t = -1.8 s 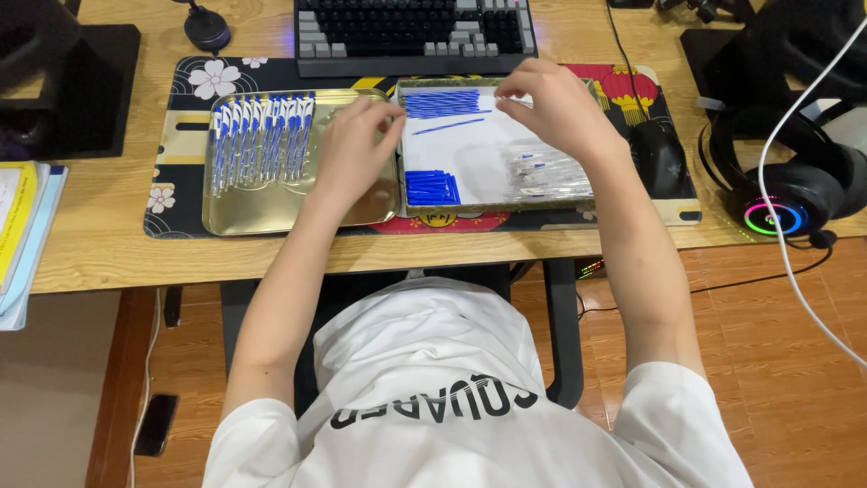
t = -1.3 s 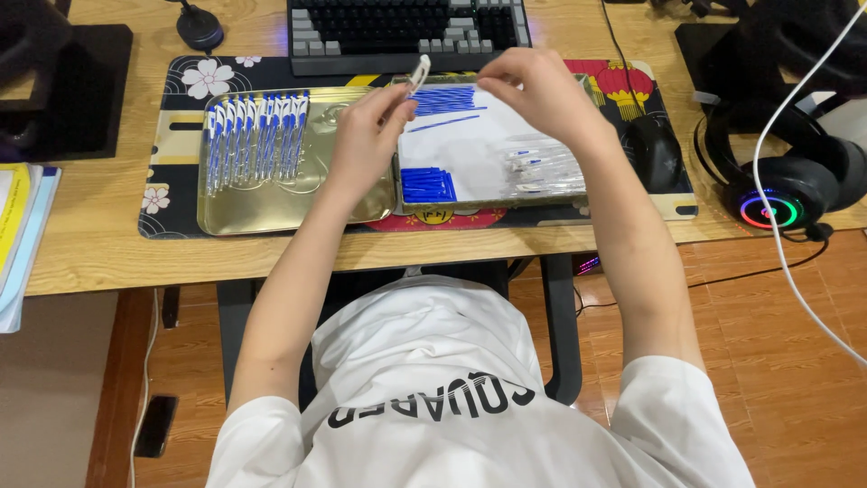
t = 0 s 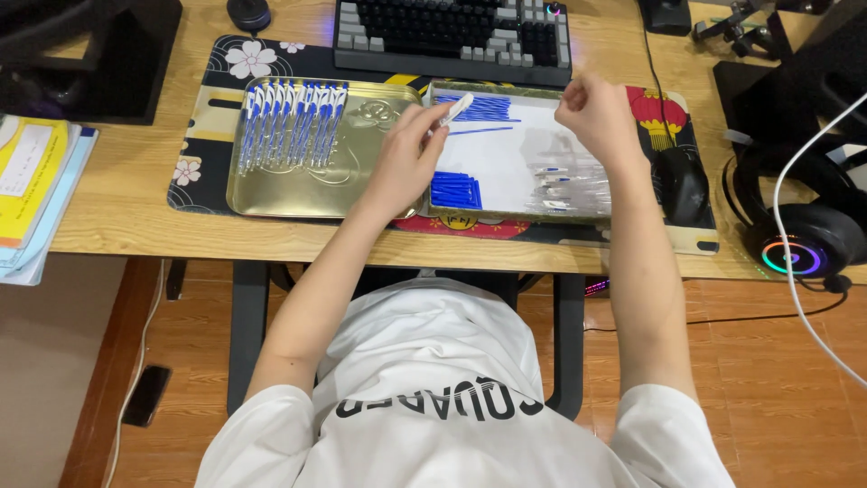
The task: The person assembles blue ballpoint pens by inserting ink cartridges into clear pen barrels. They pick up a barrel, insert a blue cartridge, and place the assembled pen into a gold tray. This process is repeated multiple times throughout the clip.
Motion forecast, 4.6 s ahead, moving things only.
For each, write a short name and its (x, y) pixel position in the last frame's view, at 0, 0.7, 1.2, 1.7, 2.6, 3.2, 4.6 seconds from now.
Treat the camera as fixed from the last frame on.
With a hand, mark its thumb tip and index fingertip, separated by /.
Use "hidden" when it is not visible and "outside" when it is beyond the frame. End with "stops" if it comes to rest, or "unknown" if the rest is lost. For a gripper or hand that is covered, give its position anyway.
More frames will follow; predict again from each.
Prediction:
clear pen barrel with white clip: (448, 115) (448, 157) (458, 151) (453, 151) (450, 144) (443, 145) (453, 137)
thin blue ink cartridge: (481, 130) (481, 130) (481, 130) (481, 130) (486, 136) (489, 140) (507, 127)
left hand: (444, 129)/(454, 103) (456, 158)/(457, 145) (460, 158)/(464, 144) (457, 157)/(460, 141) (452, 151)/(452, 135) (453, 151)/(452, 134) (462, 143)/(463, 124)
right hand: (566, 109)/(566, 106) (491, 140)/(493, 128) (490, 140)/(491, 127) (481, 142)/(480, 131) (470, 131)/(467, 123) (496, 126)/(492, 109) (490, 146)/(482, 137)

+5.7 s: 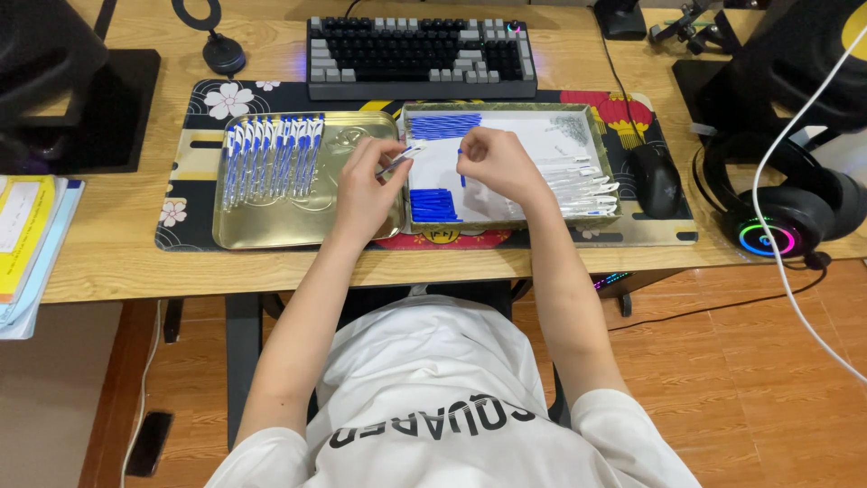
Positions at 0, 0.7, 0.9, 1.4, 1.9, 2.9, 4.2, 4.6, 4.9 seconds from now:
short blue pen plunger: (462, 174) (447, 138) (443, 143) (437, 148) (431, 158) (426, 158) (431, 147) hidden hidden
right hand: (455, 162)/(461, 159) (462, 129)/(460, 120) (459, 132)/(458, 124) (448, 145)/(451, 141) (432, 160)/(434, 154) (428, 159)/(424, 151) (444, 153)/(430, 140) (439, 160)/(421, 146) (452, 147)/(437, 126)

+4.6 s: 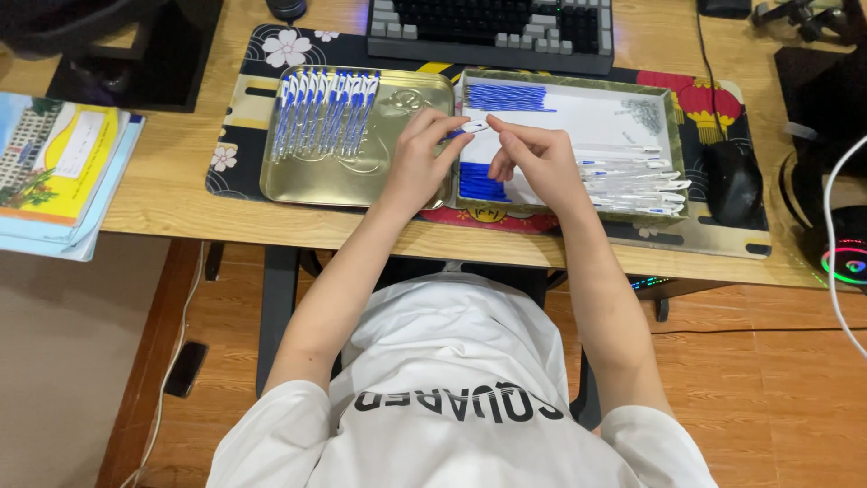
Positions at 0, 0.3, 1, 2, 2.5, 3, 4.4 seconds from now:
clear pen barrel with white clip: (458, 133) (452, 127) (370, 97) (382, 125) stops
clear pen barrel with white clip: hidden hidden hidden hidden hidden (609, 151) (397, 17)
left hand: (469, 135)/(469, 119) (465, 131)/(459, 121) (378, 99)/(368, 108) (318, 66)/(289, 97) (299, 81)/(269, 104) (231, 77)/(219, 99) (400, 40)/(385, 57)
right hand: (503, 135)/(485, 118) (519, 122)/(506, 97) (516, 123)/(499, 112) (711, 73)/(682, 138) (632, 160)/(616, 160) (634, 149)/(620, 153) (644, 144)/(636, 158)

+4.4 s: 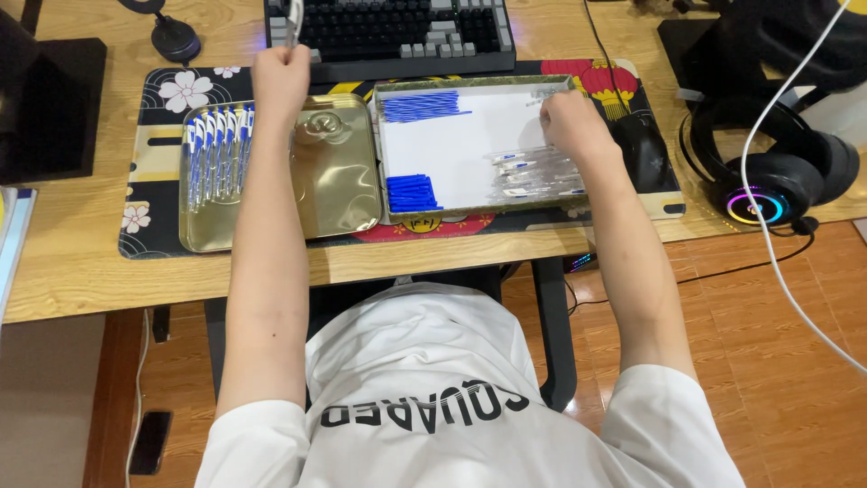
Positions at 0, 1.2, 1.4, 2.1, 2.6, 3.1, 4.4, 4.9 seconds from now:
clear pen barrel with white clip: (293, 33) (409, 175) (413, 176) (408, 172) (390, 167) (376, 161) (347, 119) (351, 118)
left hand: (302, 55)/(288, 74) (421, 182)/(422, 167) (422, 182)/(423, 167) (413, 179)/(411, 165) (402, 176)/(398, 163) (390, 166)/(384, 154) (354, 120)/(359, 119) (357, 121)/(367, 94)
right hand: (556, 119)/(552, 133) (441, 167)/(443, 155) (440, 169)/(441, 159) (432, 169)/(436, 144) (501, 198)/(546, 187) (474, 125)/(493, 154) (448, 110)/(446, 115) (421, 124)/(408, 121)

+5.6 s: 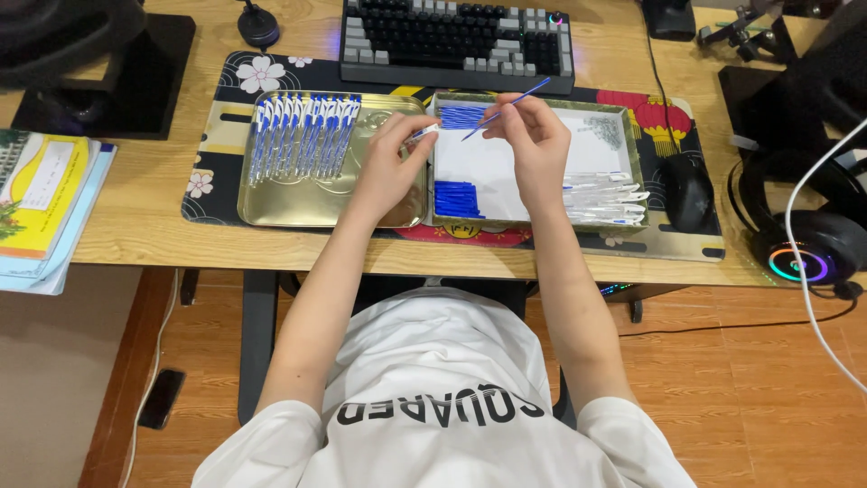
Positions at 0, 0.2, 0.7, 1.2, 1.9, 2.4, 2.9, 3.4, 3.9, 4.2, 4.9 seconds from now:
clear pen barrel with white clip: (419, 134) (422, 146) (428, 154) (427, 156) (428, 156) (444, 170) (438, 175) (441, 171) (443, 171) stops
thin blue ink cartridge: (507, 108) (500, 110) (481, 128) (456, 147) hidden hidden hidden hidden hidden hidden hidden
short blue pen plunger: hidden hidden hidden hidden (463, 164) (485, 158) (477, 166) (477, 163) stops
left hand: (434, 136)/(441, 122) (441, 147)/(444, 132) (443, 160)/(449, 143) (441, 159)/(444, 145) (442, 161)/(446, 142) (456, 172)/(462, 159) (458, 172)/(458, 160) (460, 171)/(460, 161) (460, 174)/(460, 155) (454, 173)/(463, 157) (452, 174)/(463, 159)
right hand: (507, 106)/(497, 97) (503, 109)/(501, 94) (476, 131)/(472, 126) (462, 179)/(460, 176) (473, 172)/(466, 162) (473, 165)/(483, 151) (467, 170)/(473, 161) (478, 165)/(478, 155) (473, 167)/(473, 149) (475, 167)/(484, 160) (466, 172)/(473, 164)

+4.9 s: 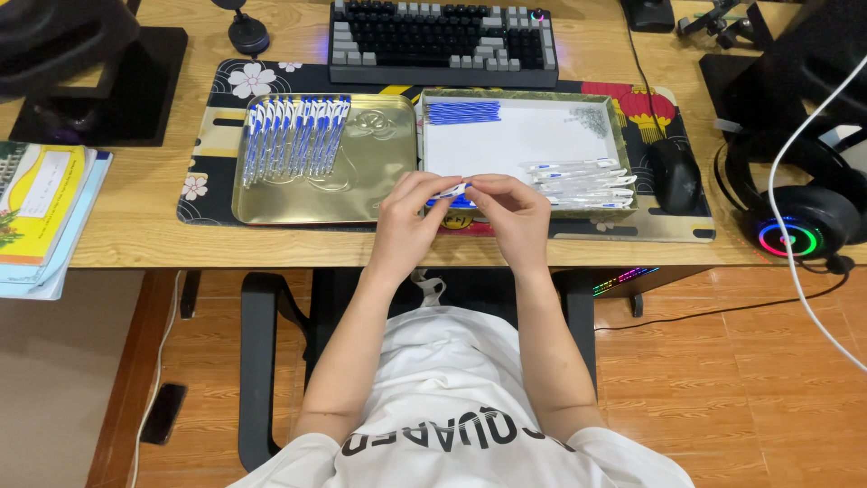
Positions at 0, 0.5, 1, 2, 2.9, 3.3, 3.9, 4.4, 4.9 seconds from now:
clear pen barrel with white clip: (446, 194) (443, 183) (438, 180) (444, 172) (446, 163) (446, 164) (446, 163) (448, 165) (397, 124)
short blue pen plunger: (467, 184) (467, 179) (468, 175) (477, 166) (483, 156) (484, 156) (480, 156) (486, 158) (418, 104)
left hand: (450, 195)/(461, 180) (450, 185)/(448, 172) (453, 186)/(446, 164) (455, 174)/(442, 167) (459, 163)/(445, 155) (460, 164)/(446, 156) (458, 163)/(447, 150) (460, 163)/(448, 157) (396, 136)/(396, 121)
right hand: (464, 192)/(470, 185) (468, 187)/(469, 180) (467, 186)/(469, 176) (485, 192)/(482, 167) (466, 204)/(448, 234) (485, 199)/(492, 159) (468, 201)/(461, 175) (463, 206)/(449, 210) (473, 200)/(458, 201)

